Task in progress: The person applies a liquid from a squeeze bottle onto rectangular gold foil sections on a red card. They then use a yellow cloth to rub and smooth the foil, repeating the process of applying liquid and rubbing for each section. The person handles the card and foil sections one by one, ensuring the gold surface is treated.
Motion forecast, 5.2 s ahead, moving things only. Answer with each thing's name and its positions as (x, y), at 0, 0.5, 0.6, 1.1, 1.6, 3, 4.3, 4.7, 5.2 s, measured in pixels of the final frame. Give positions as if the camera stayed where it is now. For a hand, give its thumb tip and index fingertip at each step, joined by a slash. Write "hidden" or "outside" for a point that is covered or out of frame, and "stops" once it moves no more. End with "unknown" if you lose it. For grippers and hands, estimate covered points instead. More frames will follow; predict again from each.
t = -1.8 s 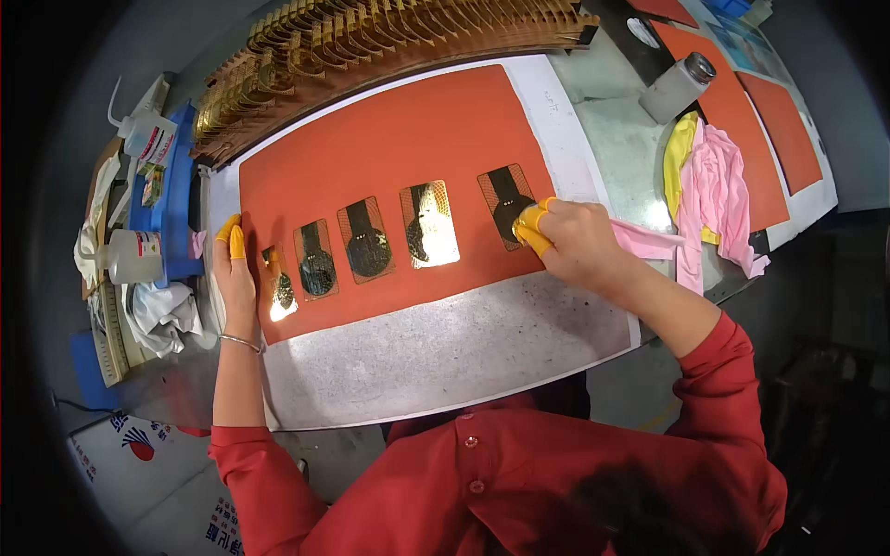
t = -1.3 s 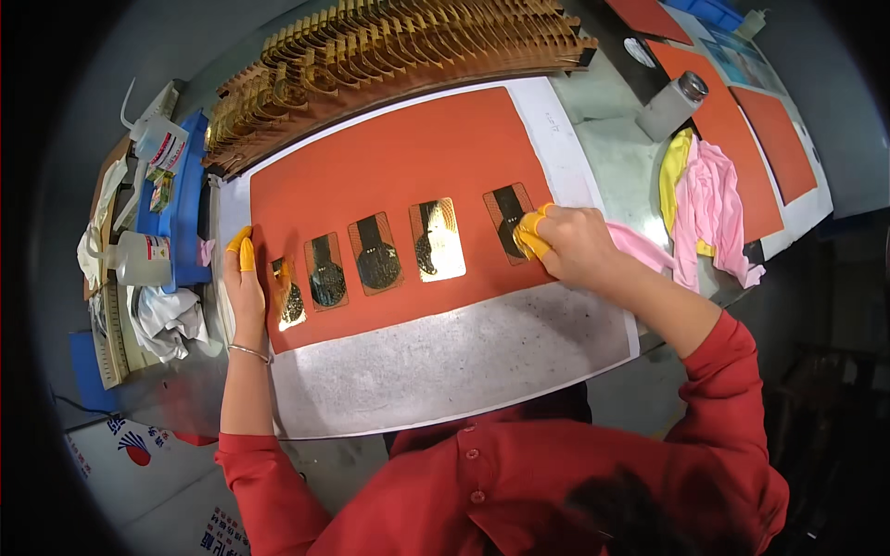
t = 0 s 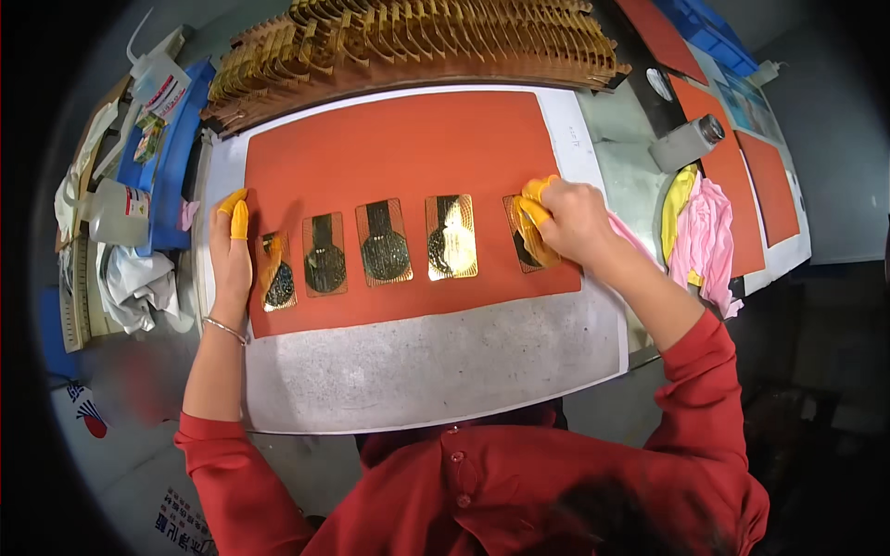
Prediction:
pink cloth polishing pad: (620, 232) (620, 218) (627, 220) (620, 211) (620, 197) (626, 200) (555, 250) (486, 182) (442, 231)
left hand: (239, 210)/(245, 195) (239, 212)/(245, 196) (238, 211)/(245, 193) (238, 212)/(244, 195) (234, 213)/(245, 195) (236, 211)/(244, 195) (250, 203)/(252, 192) stops
right hand: (532, 203)/(531, 197) (537, 193)/(536, 190) (540, 192)/(539, 189) (525, 192)/(527, 188) (536, 194)/(536, 188) (535, 206)/(539, 202) (459, 288)/(458, 281) (386, 210)/(389, 200) (354, 265)/(359, 254)

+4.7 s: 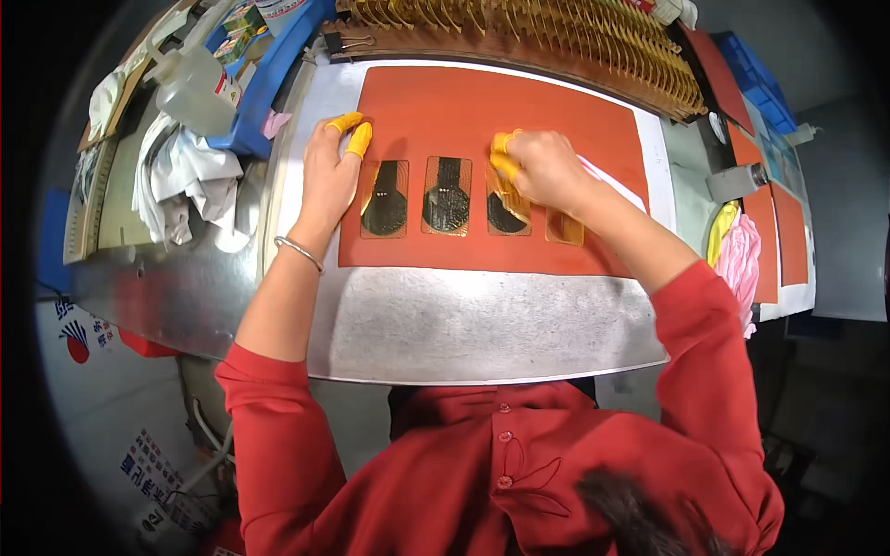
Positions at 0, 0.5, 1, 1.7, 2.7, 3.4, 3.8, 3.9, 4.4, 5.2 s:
pink cloth polishing pad: (592, 171) (557, 203) (541, 178) (480, 176) (692, 297) (688, 294) (689, 280) (687, 279) (687, 279) (690, 294)
gold foil plate: (563, 225) (563, 225) (563, 225) (563, 225) (563, 225) (574, 213) (568, 219) (574, 221) (591, 215) (592, 215)
left hand: (358, 135)/(354, 123) (360, 130)/(357, 120) (336, 122)/(346, 111) (341, 125)/(350, 113) (605, 248)/(615, 182) (545, 245)/(565, 167) (524, 242)/(552, 168) (530, 245)/(557, 174) (536, 244)/(550, 169) (503, 243)/(515, 160)
right hand: (496, 174)/(499, 166) (456, 217)/(461, 208) (438, 198)/(440, 192) (392, 214)/(392, 207) (689, 274)/(687, 273) (683, 273)/(682, 272) (684, 264)/(680, 262) (682, 263)/(678, 261) (684, 264)/(679, 264) (696, 266)/(694, 265)

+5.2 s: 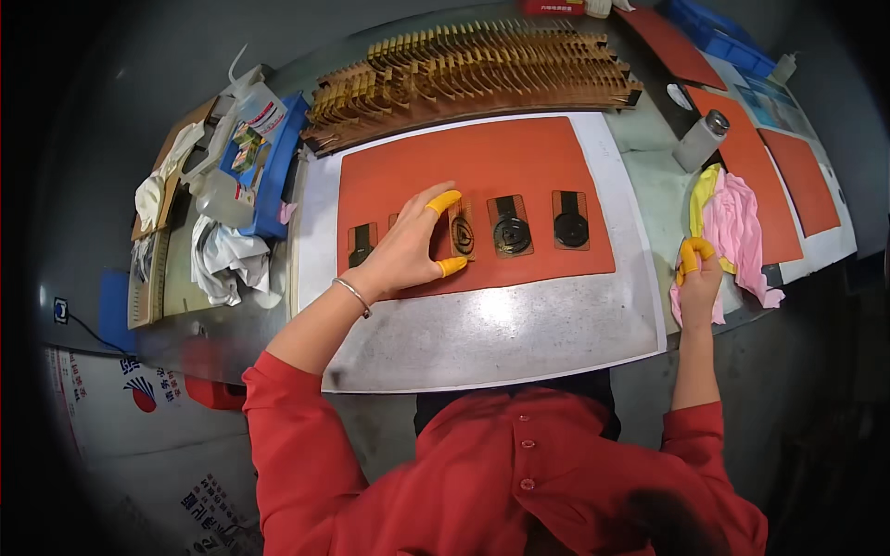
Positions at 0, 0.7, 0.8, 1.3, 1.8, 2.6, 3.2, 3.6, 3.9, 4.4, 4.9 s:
pink cloth polishing pad: (687, 278) (693, 282) (688, 281) (691, 277) (663, 274) (351, 252) (299, 214) (270, 149) (260, 155) (244, 158) (368, 132)
gold foil plate: (362, 245) (366, 255) (367, 257) (371, 264) (361, 247) stops
translucent squeeze bottle: (222, 199) (222, 199) (222, 199) (222, 199) (222, 199) (222, 199) (222, 199) (231, 188) (228, 188) (225, 186) (221, 219)
left hand: (462, 266)/(456, 197) (414, 263)/(413, 204) (409, 270)/(403, 206) (370, 284)/(373, 233) (367, 267)/(348, 218) (404, 254)/(363, 200) (253, 243)/(213, 230) (256, 186)/(222, 189) (254, 185)/(228, 189) (253, 185)/(229, 192) (317, 227)/(305, 208)
right hand: (686, 246)/(683, 246) (695, 244)/(692, 242) (693, 244)/(690, 242) (696, 242)/(692, 242) (667, 240)/(660, 238) (351, 231)/(349, 237) (251, 185)/(255, 189) (245, 109)/(237, 115) (238, 123)/(226, 124) (221, 124)/(219, 131) (318, 122)/(329, 128)

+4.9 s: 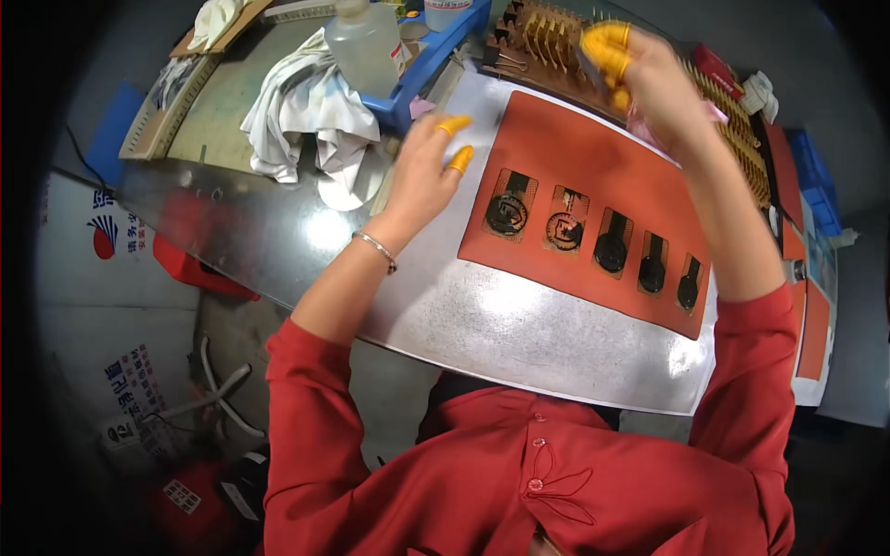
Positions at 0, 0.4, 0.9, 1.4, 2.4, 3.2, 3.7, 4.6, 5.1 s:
pink cloth polishing pad: (634, 114) (619, 222) (611, 229) (610, 221) (611, 248) (620, 241) (621, 221) (638, 212) (623, 228)
left hand: (468, 148)/(466, 119) (476, 178)/(492, 153) stops
right hand: (586, 56)/(588, 71) (522, 183)/(527, 179) (515, 202)/(519, 196) (512, 201)/(515, 197) (512, 218)/(516, 211) (522, 214)/(525, 205) (531, 198)/(534, 195) (540, 177)/(542, 172) (529, 211)/(534, 206)

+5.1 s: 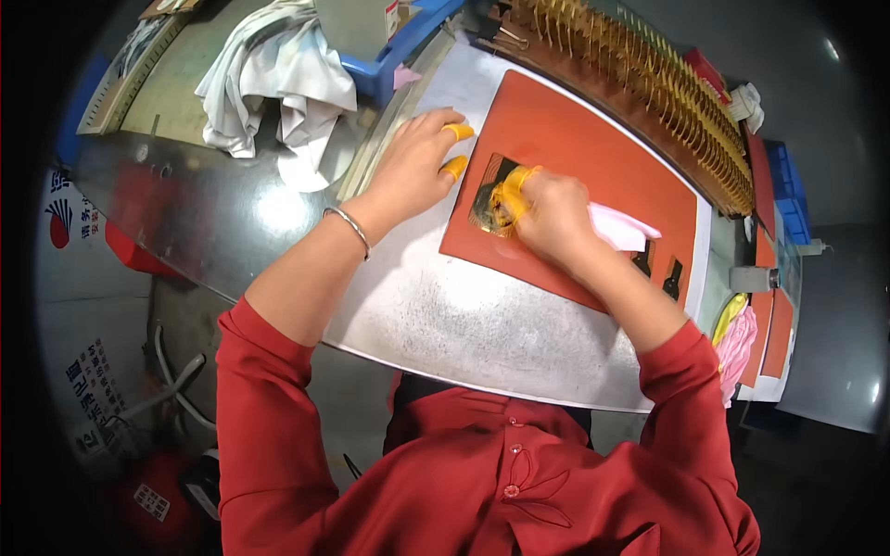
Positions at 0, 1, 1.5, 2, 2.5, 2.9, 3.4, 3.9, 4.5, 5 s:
pink cloth polishing pad: (612, 227) (606, 253) (606, 263) (611, 223) (625, 254) (611, 248) (604, 176) (622, 198) (605, 229) (647, 345)
left hand: (450, 163)/(469, 135) (453, 159)/(470, 133) (455, 160)/(472, 132) (458, 161)/(471, 132) (455, 158)/(469, 133) (454, 162)/(468, 135) (446, 161)/(469, 136) (443, 151)/(466, 131) (440, 155)/(464, 135) (533, 235)/(547, 156)
right hand: (510, 202)/(516, 196) (515, 206)/(522, 195) (502, 225)/(506, 217) (513, 185)/(520, 180) (524, 214)/(525, 204) (512, 225)/(516, 217) (497, 178)/(496, 168) (509, 183)/(512, 174) (507, 237)/(509, 225) (652, 302)/(639, 300)

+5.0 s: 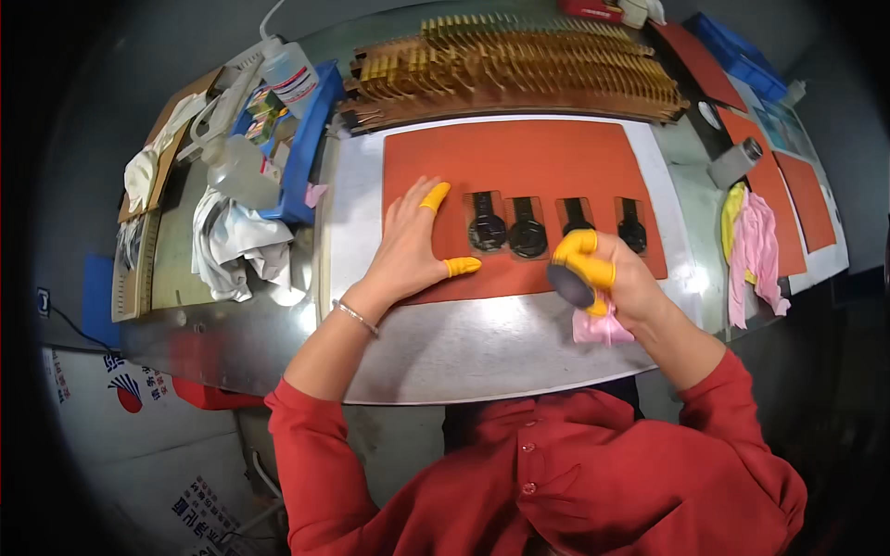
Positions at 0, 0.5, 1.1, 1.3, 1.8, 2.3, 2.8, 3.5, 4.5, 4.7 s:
pink cloth polishing pad: (587, 303) (631, 262) (340, 115) (309, 121) (281, 122) (277, 138) (563, 156) (568, 211) (567, 194) (566, 203)
gold foil plate: (485, 222) (454, 231) (412, 244) stops
left hand: (462, 256)/(437, 189) (471, 261)/(466, 191) (247, 201)/(204, 199) (273, 174)/(233, 173) (274, 175)/(242, 173) (266, 177)/(242, 170) (353, 192)/(330, 165) (376, 199)/(374, 183) stops
right hand: (568, 261)/(556, 265) (626, 202)/(615, 205) (308, 58)/(303, 69) (277, 73)/(265, 79) (254, 84)/(240, 87) (249, 87)/(239, 92) (478, 118)/(484, 129) (473, 229)/(475, 221) (479, 222)/(477, 214) (481, 217)/(479, 209)

